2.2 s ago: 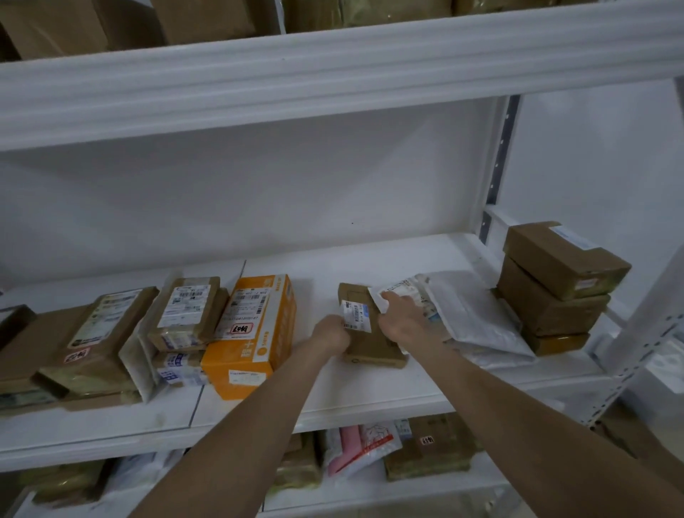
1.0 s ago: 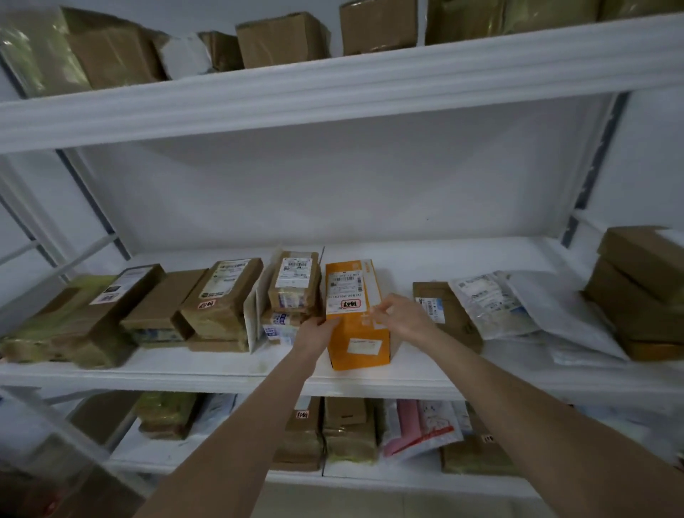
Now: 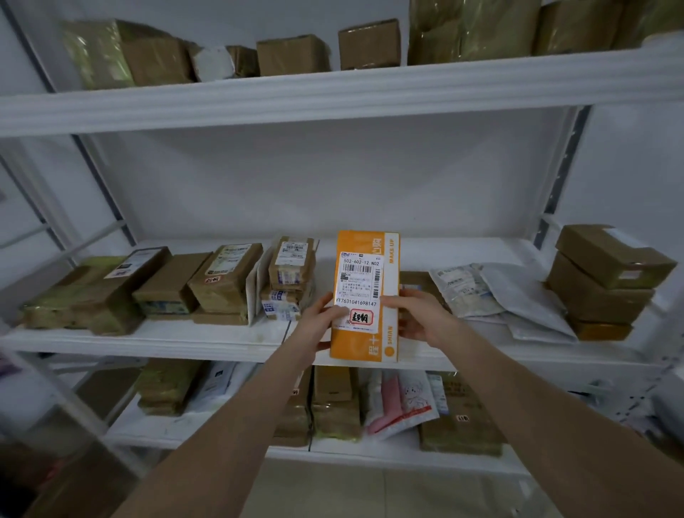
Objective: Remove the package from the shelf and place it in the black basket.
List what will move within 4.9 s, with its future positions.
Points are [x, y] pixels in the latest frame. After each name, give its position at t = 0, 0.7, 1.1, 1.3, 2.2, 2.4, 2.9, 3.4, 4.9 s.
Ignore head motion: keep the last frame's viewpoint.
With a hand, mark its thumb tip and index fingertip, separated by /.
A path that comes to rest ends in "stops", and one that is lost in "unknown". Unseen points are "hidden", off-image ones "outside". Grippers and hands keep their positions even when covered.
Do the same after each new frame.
orange box: [366, 296] [186, 389] outside outside outside outside outside outside hidden
left hand: [348, 310]/[337, 295] [150, 414]/[155, 409] outside outside outside outside outside outside [258, 297]/[262, 273]
right hand: [377, 303]/[382, 297] [195, 390]/[206, 392] outside/[1, 457] outside outside outside outside outside [280, 334]/[306, 316]

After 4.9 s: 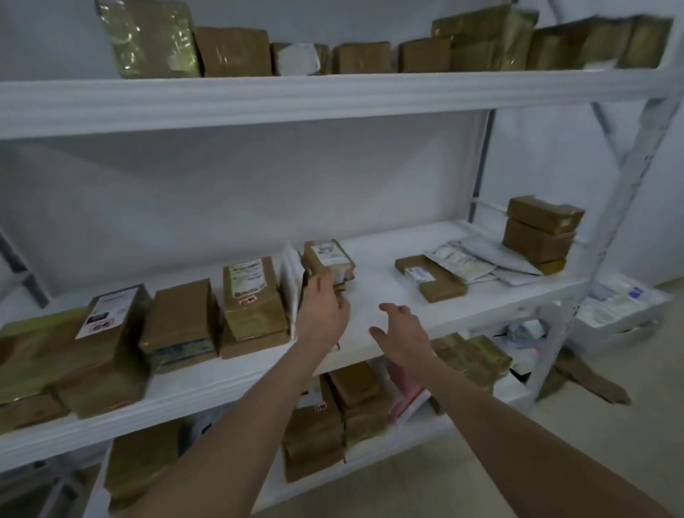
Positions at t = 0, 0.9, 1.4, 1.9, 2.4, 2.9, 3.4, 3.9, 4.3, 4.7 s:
small brown box with blue tape stripe: [328, 261] [394, 229] [423, 233] [443, 242] [451, 251] stops
small slim brown box with barcode label: hidden [319, 272] [319, 272] [319, 272] [319, 272] [328, 269] [367, 247] [415, 244] [418, 248] [424, 247]
white padded mailer: [287, 288] [287, 288] [287, 288] [287, 288] [287, 288] [287, 288] [287, 288] [287, 288] [287, 288] [305, 265]
white padded mailer: [295, 276] [295, 276] [295, 276] [295, 276] [295, 276] [295, 276] [295, 276] [295, 276] [295, 276] [303, 258]
left hand: [341, 295]/[332, 272] [366, 214]/[369, 226] [397, 239]/[389, 244] [425, 262]/[415, 261] [373, 245]/[374, 232] [316, 252]/[313, 240] [369, 252]/[354, 237] [422, 242]/[414, 239] [395, 253]/[392, 238] [304, 272]/[293, 250]
right hand: [371, 325]/[381, 304] [397, 250]/[391, 234] [421, 234]/[411, 238] [433, 260]/[423, 249] [375, 257]/[377, 251] [347, 274]/[347, 274] [396, 250]/[388, 237] [431, 240]/[426, 233] [414, 238]/[409, 228] [325, 297]/[328, 279]

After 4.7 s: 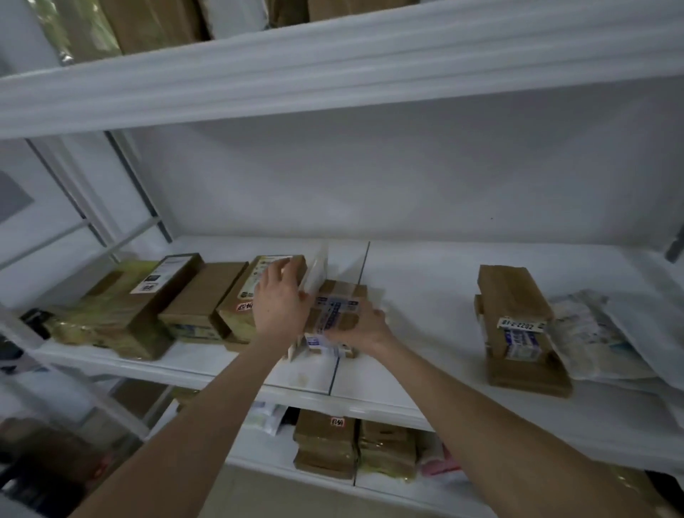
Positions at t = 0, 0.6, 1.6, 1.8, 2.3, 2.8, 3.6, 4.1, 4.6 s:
blue-taped box with handwritten label: [336, 316] [353, 308] [408, 273] [422, 283] [448, 320] [457, 321] stops
white padded mailer: [308, 286] [323, 275] [364, 335] [364, 335] [364, 335] [332, 310] [353, 277] [358, 300] [338, 314]
white padded mailer: [318, 272] [332, 268] [385, 320] [385, 320] [385, 320] [385, 320] [385, 320] [377, 305] [372, 295]
left hand: [301, 296]/[299, 265] [336, 307]/[326, 286] [396, 279]/[394, 292] [407, 290]/[393, 279] [420, 331]/[429, 311] [360, 347]/[338, 333] [320, 255]/[326, 257] [348, 300]/[345, 275] [354, 343]/[344, 325]
right hand: [319, 332]/[350, 303] [367, 318]/[365, 295] [442, 287]/[432, 293] [453, 286]/[453, 266] [441, 319]/[438, 306] [349, 336]/[366, 334] [378, 273]/[399, 243] [385, 300]/[375, 302] [373, 311]/[390, 312]

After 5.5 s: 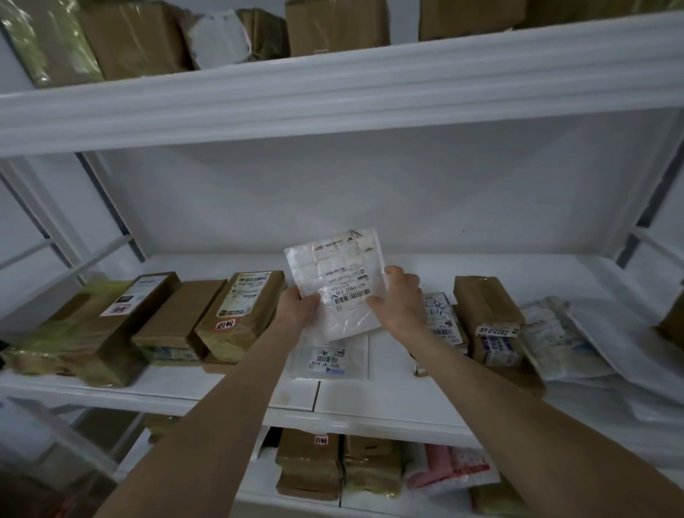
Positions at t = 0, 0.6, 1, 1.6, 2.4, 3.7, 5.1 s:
white padded mailer: [339, 283] [343, 336] [350, 341] [367, 343] stops
taped brown box with long label and red sticker: [242, 313] [242, 313] [242, 313] [241, 315] [189, 302] outside outside
left hand: [315, 296]/[314, 293] [321, 353]/[319, 343] [327, 330]/[336, 309] [204, 305]/[193, 292] [153, 330]/[154, 309] outside outside
right hand: [369, 296]/[386, 269] [351, 354]/[341, 335] [355, 335]/[352, 319] [257, 304]/[282, 302] [181, 332]/[203, 318] outside outside

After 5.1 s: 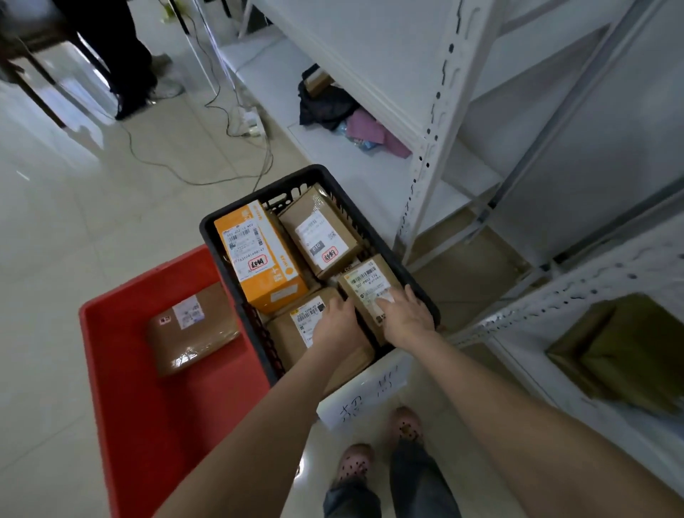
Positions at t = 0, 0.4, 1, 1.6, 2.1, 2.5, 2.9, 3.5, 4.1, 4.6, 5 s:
flat brown box with red-stamped label: hidden hidden hidden hidden outside hidden hidden outside outside [330, 356] [304, 325]
left hand: [353, 327]/[350, 294] [451, 341]/[458, 298] outside unknown
right hand: [389, 322]/[374, 294] [501, 358]/[515, 314] outside unknown

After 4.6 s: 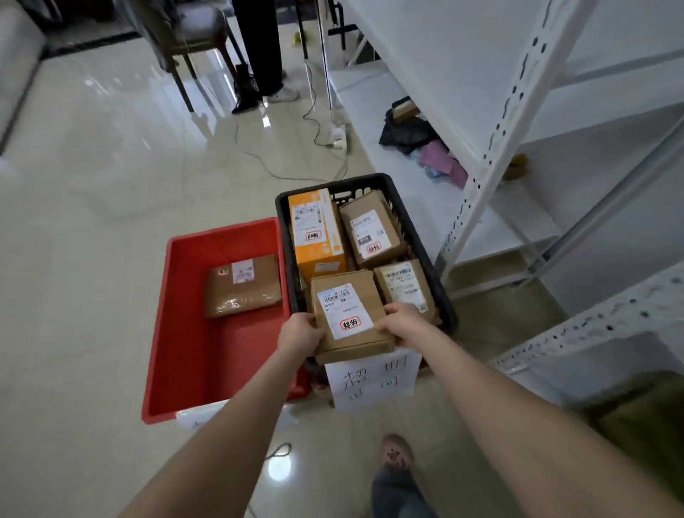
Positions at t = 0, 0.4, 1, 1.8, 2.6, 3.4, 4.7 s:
taped brown box with long label and red sticker: [405, 290] [405, 290] [399, 286] [464, 410] hidden hidden hidden
flat brown box with red-stamped label: [351, 314] [336, 290] [331, 293] [414, 423] hidden hidden hidden
left hand: [320, 330]/[320, 324] [329, 316]/[326, 305] [366, 302]/[379, 279] outside unknown
right hand: [374, 330]/[377, 313] [367, 307]/[368, 289] [405, 308]/[416, 284] outside unknown

